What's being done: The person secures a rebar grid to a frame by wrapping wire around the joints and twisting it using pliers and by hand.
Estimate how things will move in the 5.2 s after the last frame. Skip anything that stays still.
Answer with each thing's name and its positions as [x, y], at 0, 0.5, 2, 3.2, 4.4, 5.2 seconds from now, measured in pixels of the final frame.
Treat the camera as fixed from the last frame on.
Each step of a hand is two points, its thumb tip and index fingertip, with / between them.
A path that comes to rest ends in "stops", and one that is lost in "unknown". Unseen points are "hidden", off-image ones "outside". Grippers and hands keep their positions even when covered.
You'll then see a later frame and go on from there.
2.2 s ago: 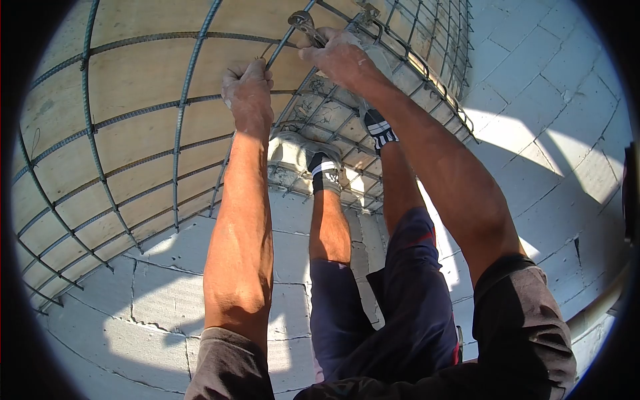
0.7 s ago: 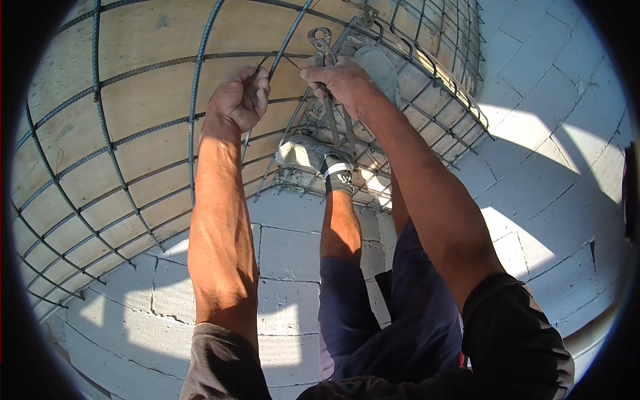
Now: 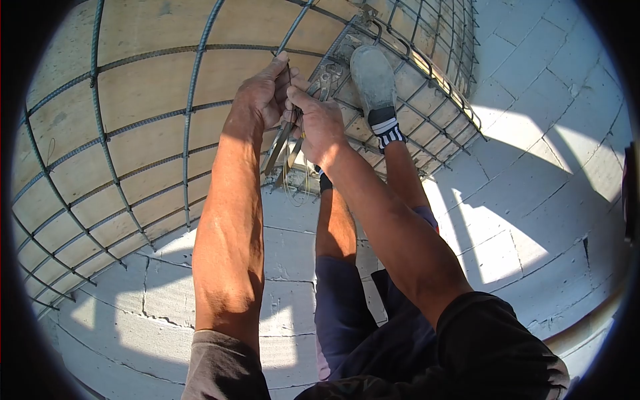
metal pliers with yellow bands: [298, 115] [339, 117] [321, 101] [324, 106] [317, 99] [319, 94]
thin tie wire: [288, 72] [290, 63] [279, 60] [289, 65] [380, 93] hidden
left hand: [283, 54]/[295, 71] [296, 49]/[298, 70] [260, 72]/[294, 66] [314, 73]/[324, 84] [294, 64]/[320, 71] [308, 64]/[321, 77]
right hand: [291, 89]/[288, 85] [338, 98]/[335, 97] [334, 127]/[329, 96] [329, 144]/[342, 130] [330, 119]/[325, 135] [345, 135]/[349, 133]

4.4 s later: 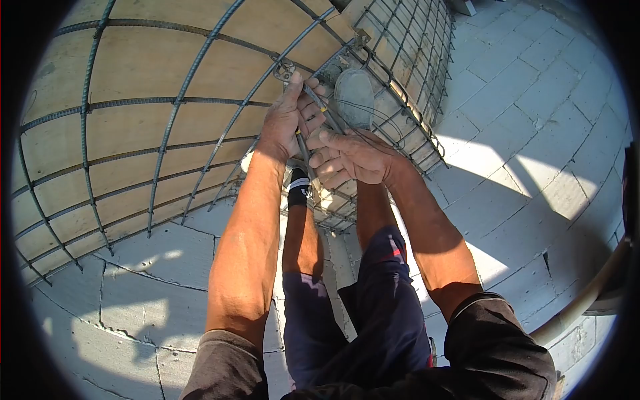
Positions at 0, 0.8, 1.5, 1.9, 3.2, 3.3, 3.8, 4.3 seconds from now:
metal pliers with yellow bands: [310, 112] [310, 108] [316, 112] [318, 110] [325, 110] [333, 117] [310, 113] [327, 118]
left hand: [294, 74]/[316, 85] [305, 77]/[312, 91] [294, 72]/[323, 76] [279, 72]/[321, 70] [292, 74]/[320, 80] [297, 70]/[322, 82] [305, 78]/[298, 93] [307, 73]/[320, 90]
right hand: [323, 132]/[311, 148] [333, 151]/[330, 150] [331, 159]/[334, 122] [323, 159]/[322, 109] [335, 145]/[341, 105] [345, 144]/[355, 105] [314, 153]/[324, 154] [326, 152]/[338, 138]

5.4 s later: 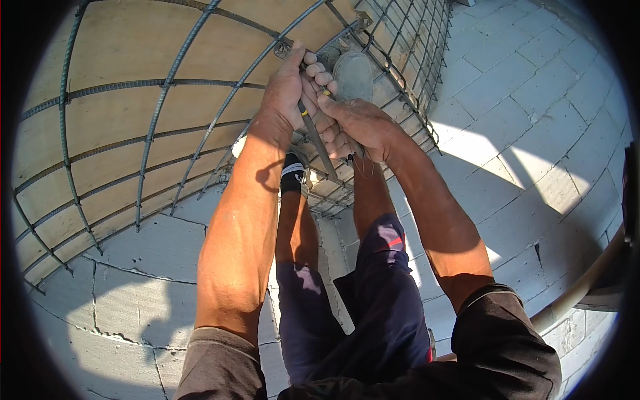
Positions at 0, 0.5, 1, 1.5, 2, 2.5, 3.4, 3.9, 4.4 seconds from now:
metal pliers with yellow bands: [313, 108] [325, 100] [318, 107] [322, 101] [334, 102] [313, 108] [316, 106] [310, 101] [298, 163]
thin tie wire: [364, 164] hidden hidden hidden hidden hidden hidden hidden [292, 127]
left hand: [296, 43]/[311, 59] [304, 45]/[306, 66] [304, 49]/[316, 64] [318, 54]/[320, 76] [311, 49]/[321, 65] [310, 49]/[317, 69] [307, 52]/[320, 63] [309, 64]/[289, 77] [291, 134]/[287, 128]
right hand: [322, 97]/[321, 127] [322, 122]/[342, 109] [310, 122]/[309, 137] [314, 133]/[323, 138] [329, 133]/[348, 117] [307, 131]/[310, 146] [321, 122]/[320, 144] [304, 138]/[307, 145] [300, 150]/[292, 164]

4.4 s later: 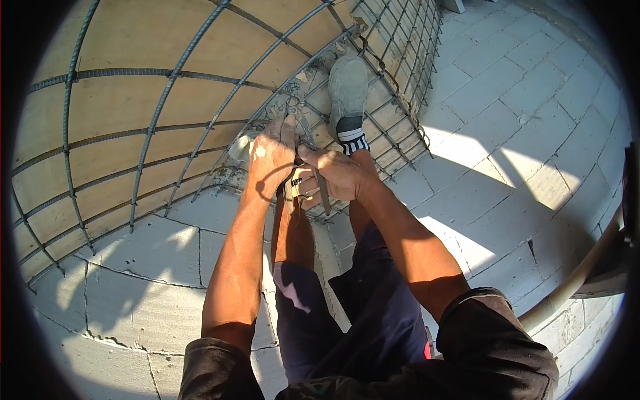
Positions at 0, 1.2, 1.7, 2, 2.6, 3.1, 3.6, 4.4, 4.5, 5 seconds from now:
metal pliers with yellow bands: [298, 160] [296, 124] [320, 107] [335, 88] [332, 76] [355, 82] [326, 64] [326, 91] [321, 56] [337, 45]
thin tie wire: [292, 125] [78, 125] [75, 151] [87, 149] [80, 162] [99, 130] [99, 117] [103, 119] [106, 119] [109, 118]
right hand: [301, 146]/[291, 162] [294, 95]/[301, 95] [317, 131]/[319, 123] [338, 107]/[350, 101] [328, 106]/[338, 92] [367, 96]/[373, 91] [351, 72]/[350, 57] [357, 86]/[351, 71] [359, 67]/[355, 53] [368, 60]/[367, 50]

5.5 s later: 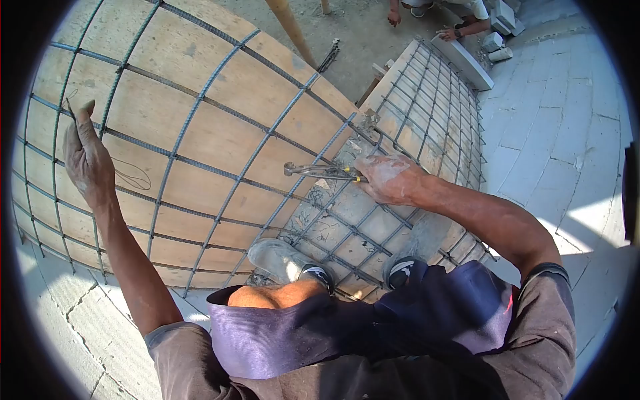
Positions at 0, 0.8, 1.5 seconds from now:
metal pliers with yellow bands: [332, 173] [360, 236] [360, 236]
thin tie wire: [126, 172] [334, 170] [316, 159]
left hand: [85, 110]/[90, 100] [334, 162]/[349, 158] [300, 162]/[305, 161]
right hand: [363, 187]/[369, 174] [350, 187]/[345, 194] [338, 154]/[335, 149]

